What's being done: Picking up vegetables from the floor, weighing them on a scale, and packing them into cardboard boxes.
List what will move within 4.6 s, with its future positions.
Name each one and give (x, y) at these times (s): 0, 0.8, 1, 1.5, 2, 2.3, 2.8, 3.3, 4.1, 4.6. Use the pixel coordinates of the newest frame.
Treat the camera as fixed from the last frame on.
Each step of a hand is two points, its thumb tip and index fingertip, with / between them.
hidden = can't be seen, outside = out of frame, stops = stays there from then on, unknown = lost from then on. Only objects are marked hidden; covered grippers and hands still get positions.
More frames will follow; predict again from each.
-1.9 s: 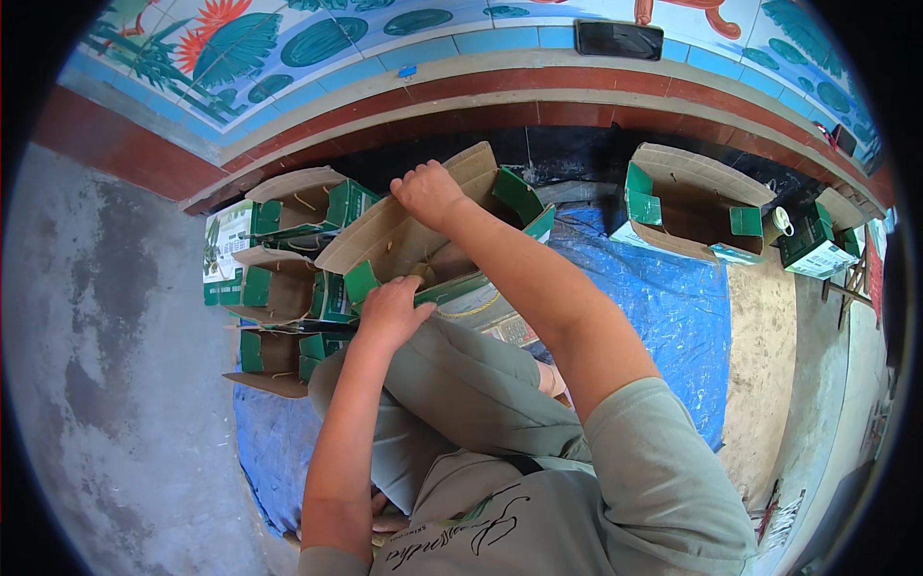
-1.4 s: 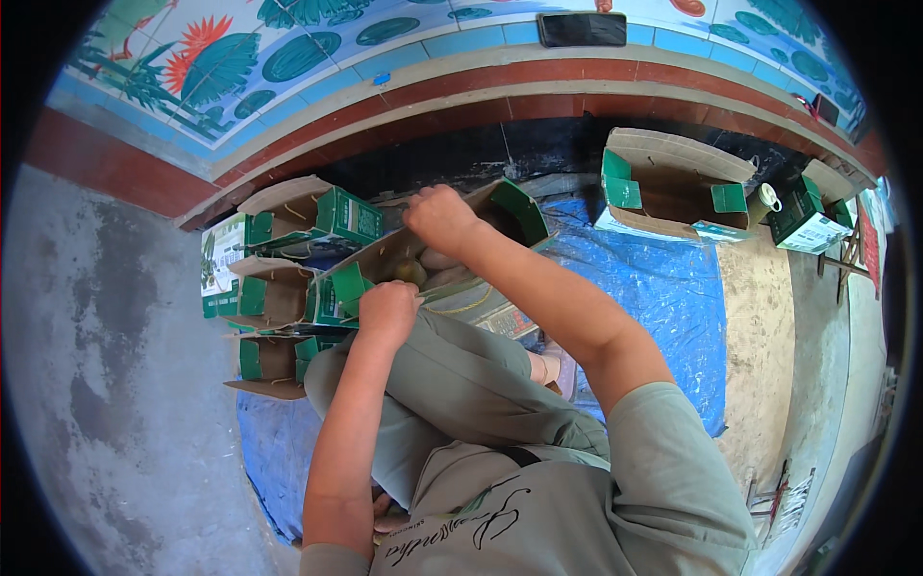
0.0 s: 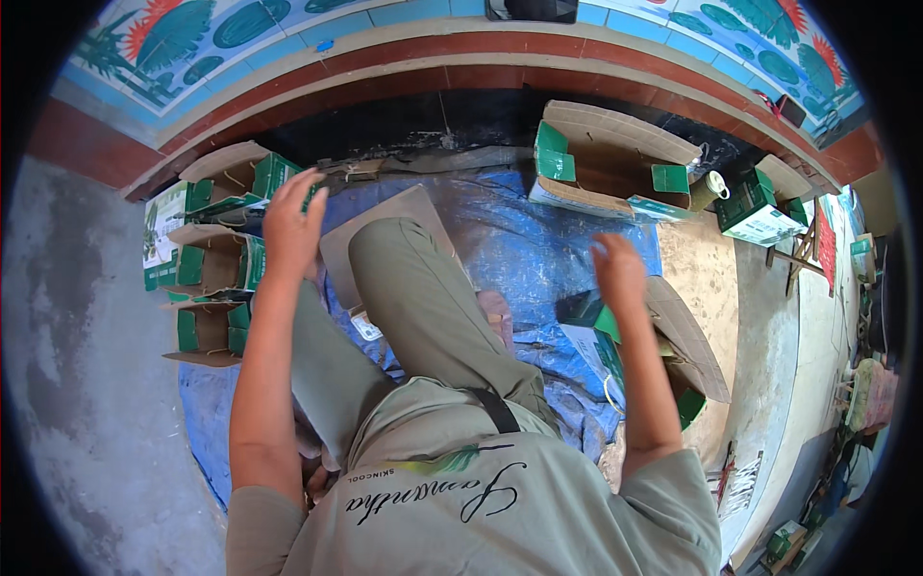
green cardboard produce box: (652, 353) (654, 340) (653, 333) (673, 364) (618, 404) stops
green cardboard produce box: (613, 166) (613, 166) (613, 166) (613, 166) (613, 166) (610, 168) (596, 181) (587, 190) (564, 203) (564, 188)
left hand: (328, 195)/(325, 178) (276, 226)/(261, 213) (277, 228)/(261, 216) (275, 229)/(264, 217) (268, 231)/(256, 220) (262, 232)/(254, 223) (258, 235)/(255, 234) (255, 238)/(253, 235) (264, 241)/(262, 238) (268, 239)/(265, 236)
right hand: (597, 250)/(599, 241) (570, 316)/(572, 313) (576, 321)/(578, 320) (620, 364)/(618, 360) (649, 278)/(662, 261) (638, 212)/(635, 191) (633, 162)/(633, 160) (622, 165)/(630, 166) (575, 245)/(577, 228) (624, 199)/(623, 189)

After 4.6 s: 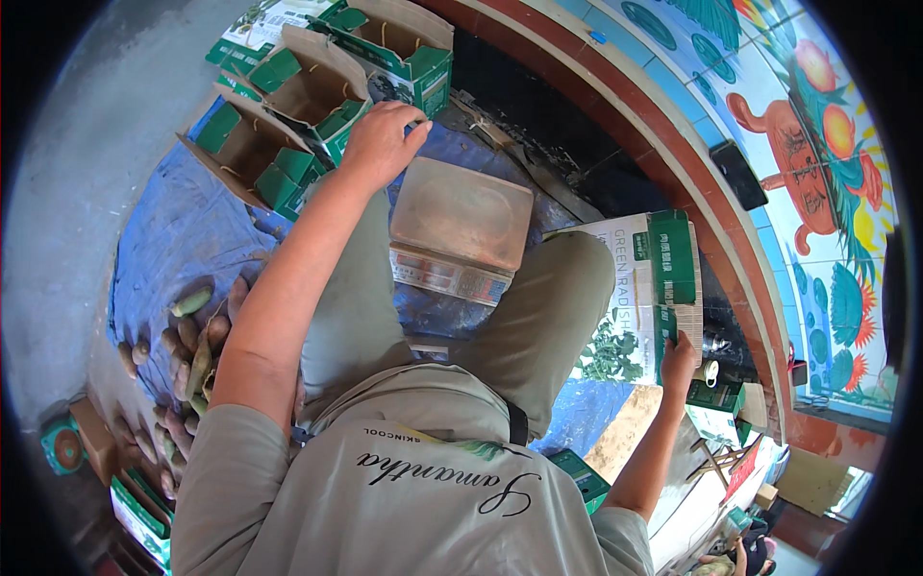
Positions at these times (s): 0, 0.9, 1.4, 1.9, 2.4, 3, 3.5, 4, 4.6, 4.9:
green cardboard produce box: (637, 295) (504, 165) (498, 176) (481, 172) (481, 176) (482, 165) (473, 166) (476, 177) stops
left hand: (429, 128)/(421, 120) (393, 96)/(380, 83) (385, 103)/(372, 93) (393, 104)/(378, 97) (395, 116)/(375, 105) (400, 113)/(383, 98) (396, 120)/(378, 102) (409, 123)/(392, 101) (226, 294)/(217, 293) (285, 380)/(278, 382)
right hand: (672, 341)/(676, 334) (580, 224)/(566, 211) (573, 238)/(560, 229) (568, 224)/(549, 214) (577, 225)/(558, 210) (542, 220)/(558, 198) (560, 199)/(567, 184) (558, 200)/(563, 189) (579, 194)/(577, 189) (591, 189)/(587, 184)

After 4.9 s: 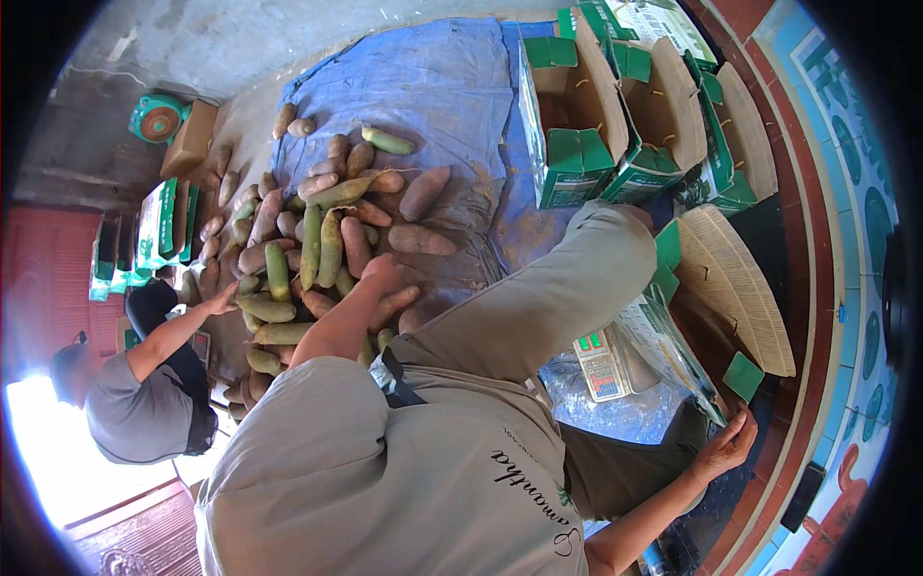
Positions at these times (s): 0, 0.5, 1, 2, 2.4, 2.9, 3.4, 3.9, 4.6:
left hand: (402, 269)/(394, 263) (388, 298)/(379, 289) (382, 340)/(375, 325) (427, 335)/(439, 300) (423, 347)/(443, 318) (428, 334)/(442, 330) (402, 338)/(425, 318) (412, 343)/(426, 313) (420, 350)/(418, 318)
right hand: (746, 413)/(745, 405) (760, 427)/(755, 420) (760, 426)/(757, 420) (759, 427)/(753, 423) stops

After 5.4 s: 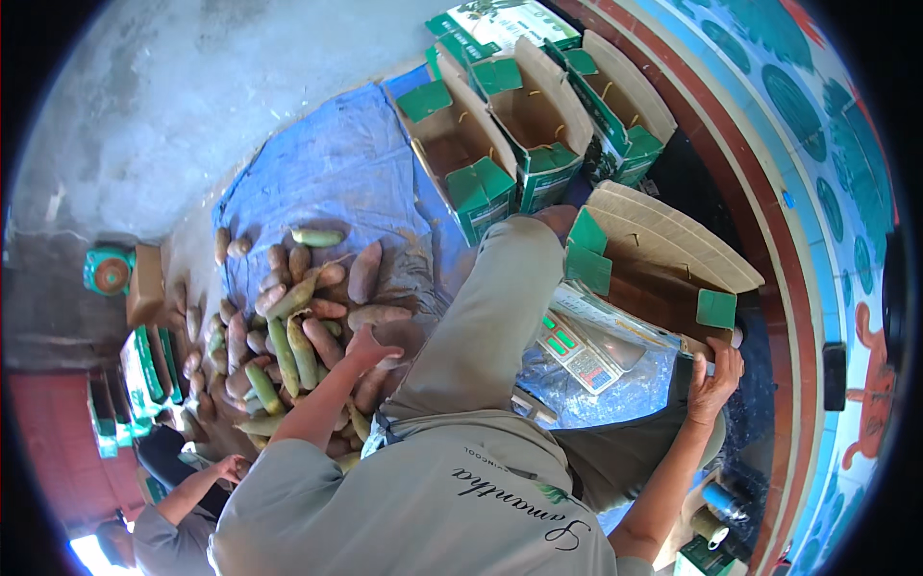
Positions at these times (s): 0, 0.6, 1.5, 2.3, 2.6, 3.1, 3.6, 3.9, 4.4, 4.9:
green cardboard produce box: (652, 276) (648, 280) (651, 276) (642, 283) (640, 278) (637, 275) (648, 277) (670, 283) stops
large reddish-brown root vegetable: (398, 340) (496, 172) (653, 295) hidden hidden hidden hidden hidden hidden hidden
left hand: (401, 360)/(373, 329) (463, 190)/(440, 151) (627, 310)/(634, 263) (636, 273)/(639, 251) (531, 210)/(534, 191) (596, 204)/(580, 159) (622, 210)/(613, 191) (647, 212)/(639, 201) stops

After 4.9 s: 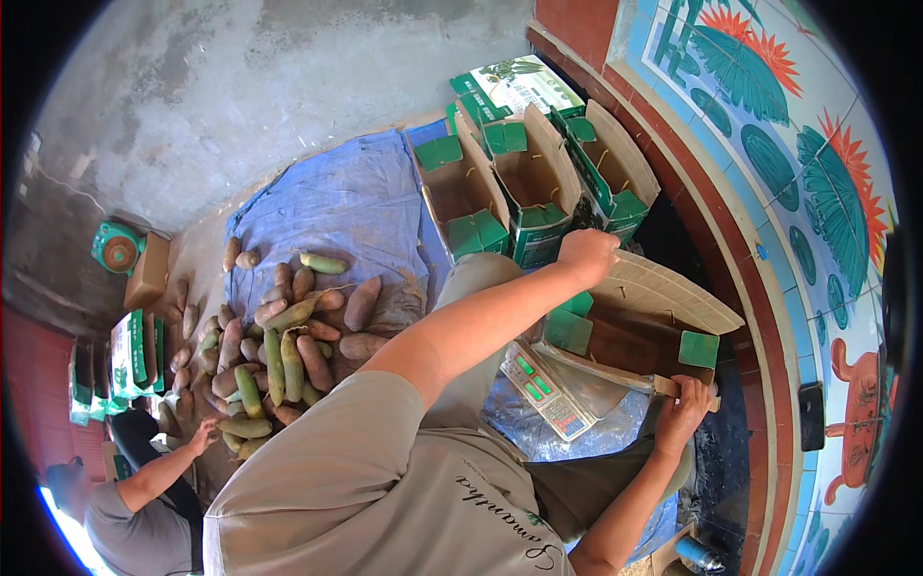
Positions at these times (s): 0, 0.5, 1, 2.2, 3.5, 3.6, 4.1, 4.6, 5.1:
green cardboard produce box: (635, 328) (637, 330) (625, 330) (637, 332) (602, 333) stops
long green radish: (254, 448) (254, 448) (254, 448) (254, 448) (254, 448) (254, 448) (254, 448) (203, 397) (245, 384)
left hand: (619, 262)/(611, 254) (622, 267)/(616, 259) (643, 230)/(616, 224) (707, 217)/(707, 201) (307, 401)/(296, 388) (303, 409)/(291, 398) (306, 444)/(296, 423) (306, 451)/(305, 443) (333, 388)/(319, 373)
right hand: (678, 394)/(680, 381) (679, 393)/(681, 381) (680, 388)/(681, 376) (683, 388)/(685, 377) (692, 389)/(706, 373) (712, 389)/(720, 379) (737, 405)/(744, 398) (732, 398)/(736, 393) (722, 386)/(725, 381)

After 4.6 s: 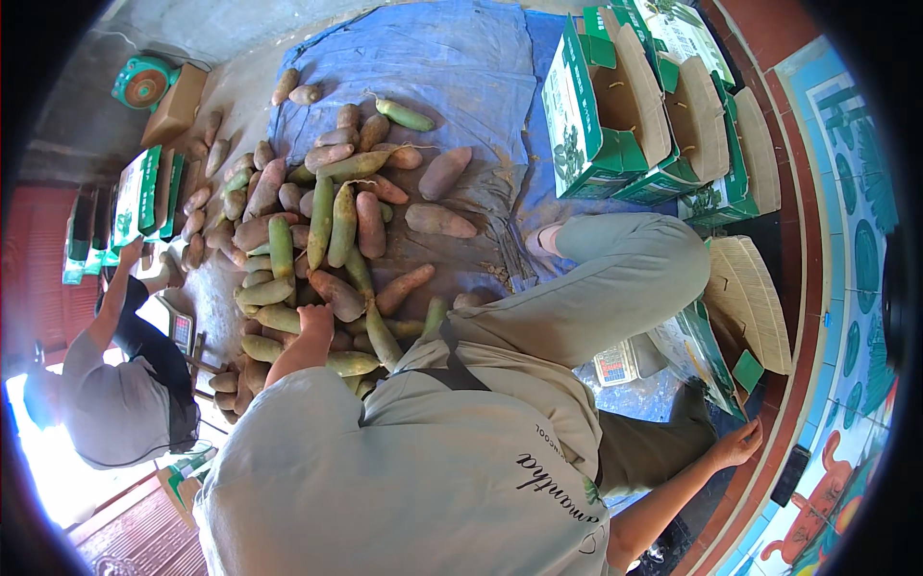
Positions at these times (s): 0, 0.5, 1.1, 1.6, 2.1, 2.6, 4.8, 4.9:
green cardboard produce box: (724, 325) (724, 325) (732, 326) (737, 339) (745, 340) (740, 332) (726, 314) (726, 316)
long green radish: (283, 318) (357, 272) (476, 144) (760, 244) (734, 325) hidden hidden hidden
left hand: (328, 322)/(328, 312) (385, 259)/(372, 238) (460, 129)/(437, 125) (746, 192)/(722, 166) (736, 307)/(731, 274) (741, 254)/(753, 247) (363, 307)/(366, 290) (361, 309)/(367, 291)
right hand: (758, 422)/(761, 419) (761, 409)/(763, 405) (713, 361)/(724, 349) (711, 365)/(719, 358) (709, 364)/(718, 357) (716, 356)/(723, 355) (726, 361)/(731, 360) (725, 362)/(731, 361)

